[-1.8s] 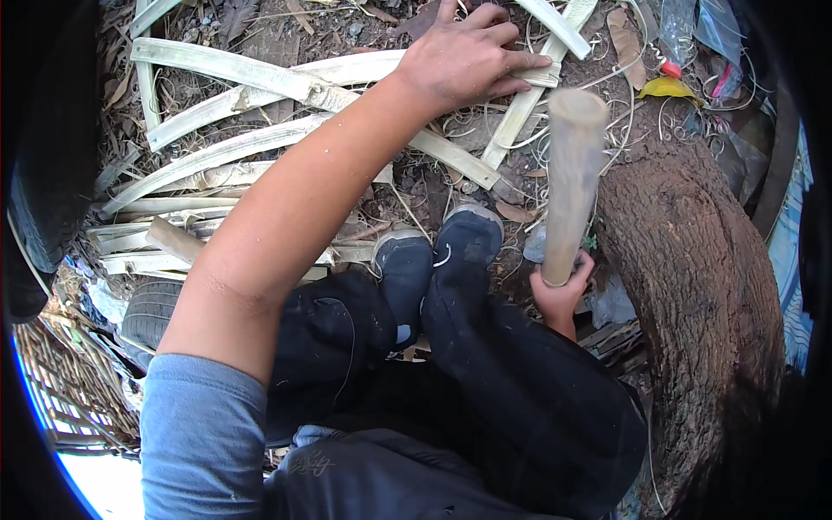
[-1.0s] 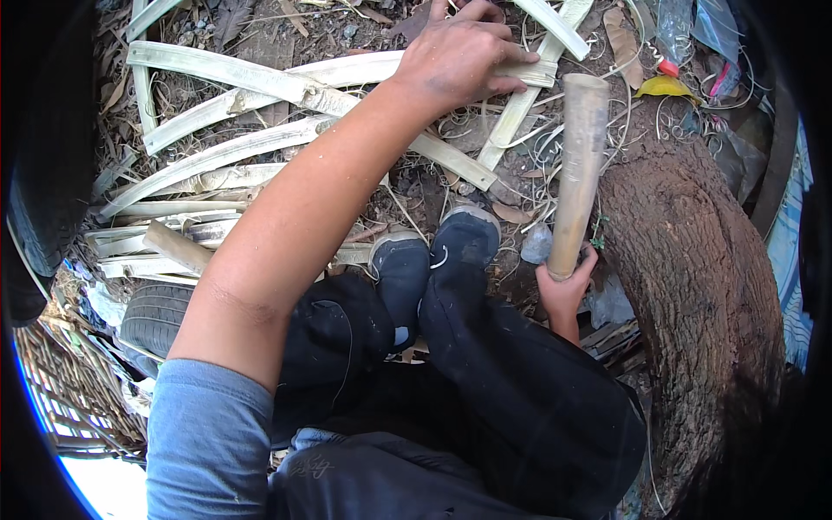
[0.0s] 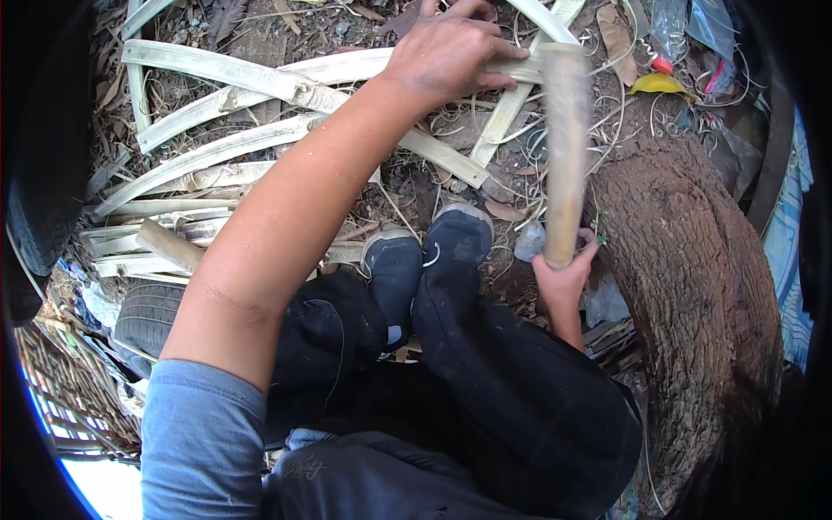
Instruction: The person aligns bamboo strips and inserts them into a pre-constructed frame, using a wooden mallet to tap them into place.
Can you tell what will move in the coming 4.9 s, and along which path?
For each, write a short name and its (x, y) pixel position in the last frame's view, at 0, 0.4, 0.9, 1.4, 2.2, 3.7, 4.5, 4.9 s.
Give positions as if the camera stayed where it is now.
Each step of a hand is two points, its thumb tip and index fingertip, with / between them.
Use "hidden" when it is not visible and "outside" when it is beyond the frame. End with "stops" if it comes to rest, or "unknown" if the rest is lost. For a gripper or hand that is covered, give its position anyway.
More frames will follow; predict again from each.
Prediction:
hollow bamboo tube mallet: (564, 159) (626, 245) (632, 234) (644, 257) (570, 173) (637, 258) (599, 189) (563, 165)

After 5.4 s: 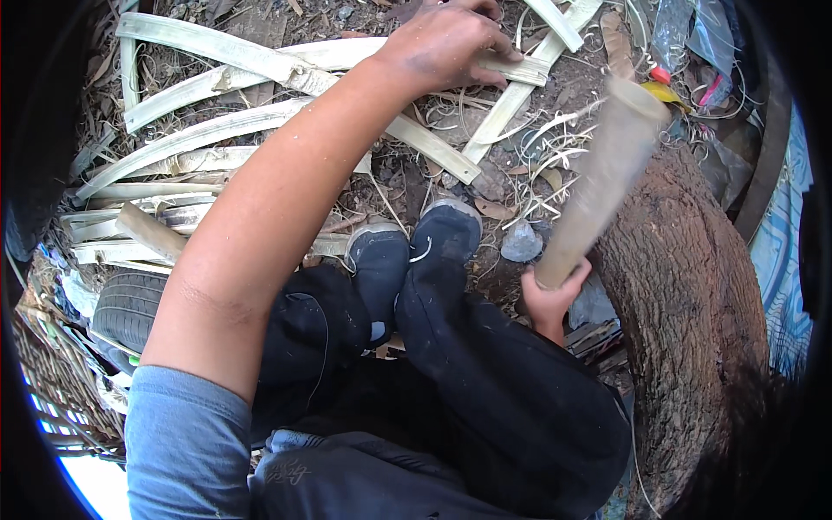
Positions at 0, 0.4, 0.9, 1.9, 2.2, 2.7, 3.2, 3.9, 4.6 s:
hollow bamboo tube mallet: (599, 188) (566, 179) (619, 190) (605, 193) (623, 193) (673, 225) (585, 189) (594, 198) (566, 192)
right hand: (529, 264)/(563, 249) (533, 264)/(570, 249) (534, 265)/(569, 247) (532, 266)/(567, 246) (541, 260)/(579, 248) (553, 271)/(595, 258) (531, 263)/(570, 248) (534, 270)/(549, 259) (534, 258)/(560, 247)

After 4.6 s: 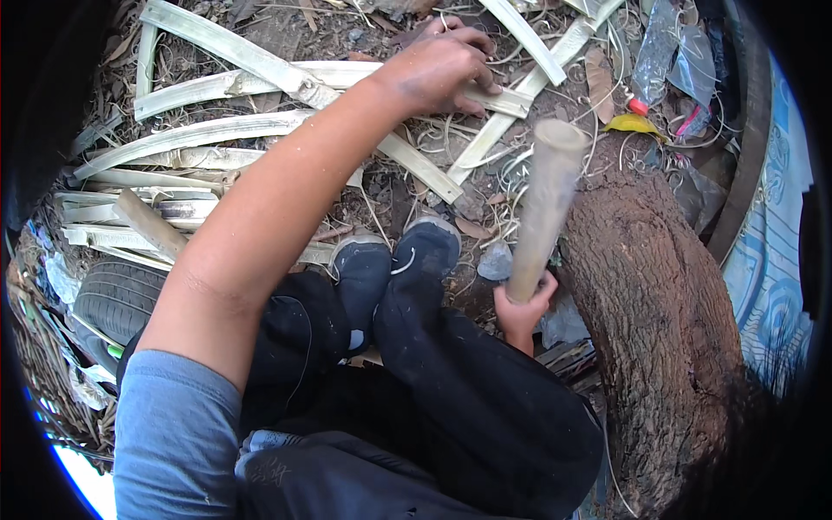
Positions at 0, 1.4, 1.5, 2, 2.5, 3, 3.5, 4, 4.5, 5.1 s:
hollow bamboo tube mallet: (542, 214) (625, 271) (603, 223) (539, 189) (557, 220) (550, 224) (557, 227) (556, 224) (543, 214) (541, 205)
left hand: (475, 110)/(490, 90) (467, 106)/(486, 86) (462, 104)/(488, 88) (459, 103)/(492, 90) (509, 122)/(513, 101) (509, 118)/(507, 110) (506, 115)/(514, 106) (512, 112)/(515, 104) (486, 113)/(505, 98) (467, 109)/(497, 97)
right hand: (509, 277)/(534, 267) (521, 296)/(569, 295) (511, 289)/(562, 282) (511, 275)/(548, 262) (501, 290)/(540, 279) (500, 296)/(536, 283) (499, 298)/(537, 285) (498, 296)/(536, 282) (496, 292)/(534, 275) (502, 283)/(541, 271)

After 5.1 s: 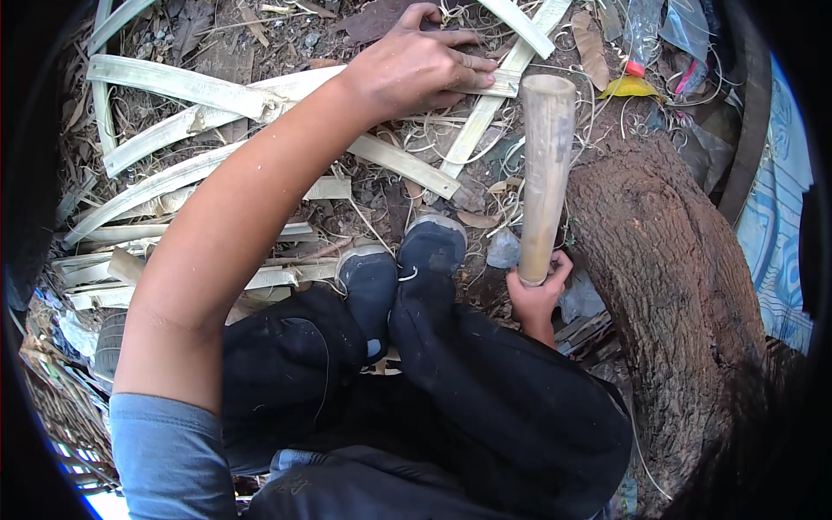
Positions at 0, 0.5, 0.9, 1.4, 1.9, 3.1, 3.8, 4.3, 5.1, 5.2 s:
hollow bamboo tube mallet: (543, 182) (583, 211) (556, 194) (597, 230) (620, 298) (542, 181) (627, 238) (581, 237) (589, 213) (539, 169)
right hand: (514, 268)/(553, 251) (520, 274)/(560, 260) (516, 273)/(555, 257) (523, 281)/(564, 267) (523, 278)/(555, 260) (517, 265)/(559, 249) (530, 266)/(574, 258) (521, 264)/(561, 255) (523, 263)/(563, 256) (522, 258)/(559, 243)

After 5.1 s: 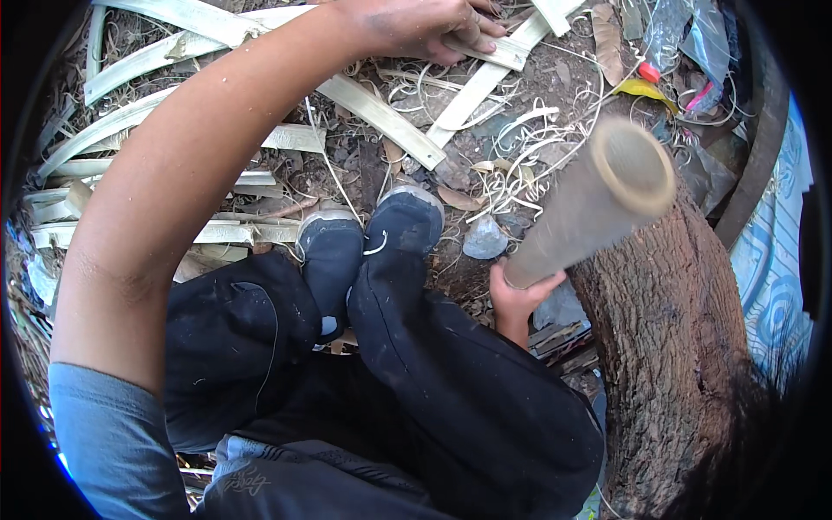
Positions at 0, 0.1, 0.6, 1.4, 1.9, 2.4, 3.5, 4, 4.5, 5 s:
hollow bamboo tube mallet: (582, 214) (534, 162) (582, 192) (558, 181) (609, 267) (603, 203) (627, 272) (631, 301) (623, 271) (601, 195)

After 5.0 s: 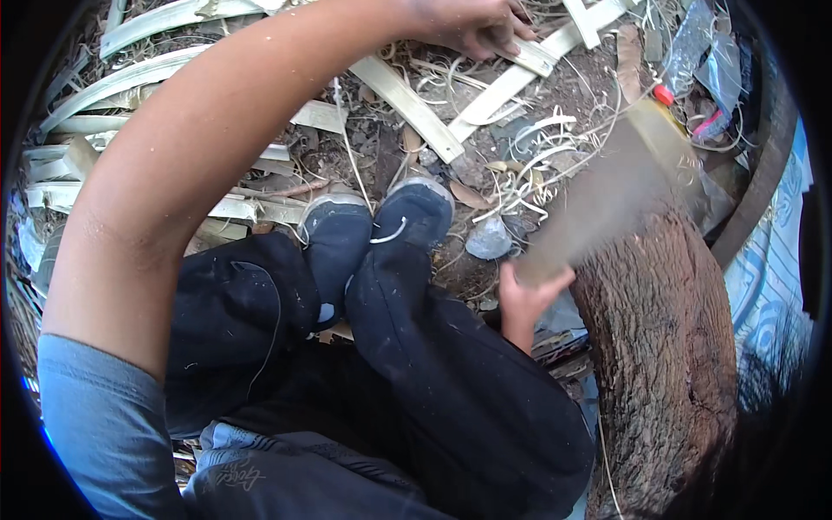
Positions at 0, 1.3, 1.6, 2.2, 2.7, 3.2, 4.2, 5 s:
hollow bamboo tube mallet: (602, 205) (635, 235) (575, 174) (613, 206) (549, 169) (600, 191) (653, 306) (637, 276)
right hand: (509, 263)/(546, 259) (521, 267)/(563, 271) (513, 262)/(552, 257) (514, 268)/(556, 268) (507, 255)/(546, 248) (515, 259)/(556, 256) stops

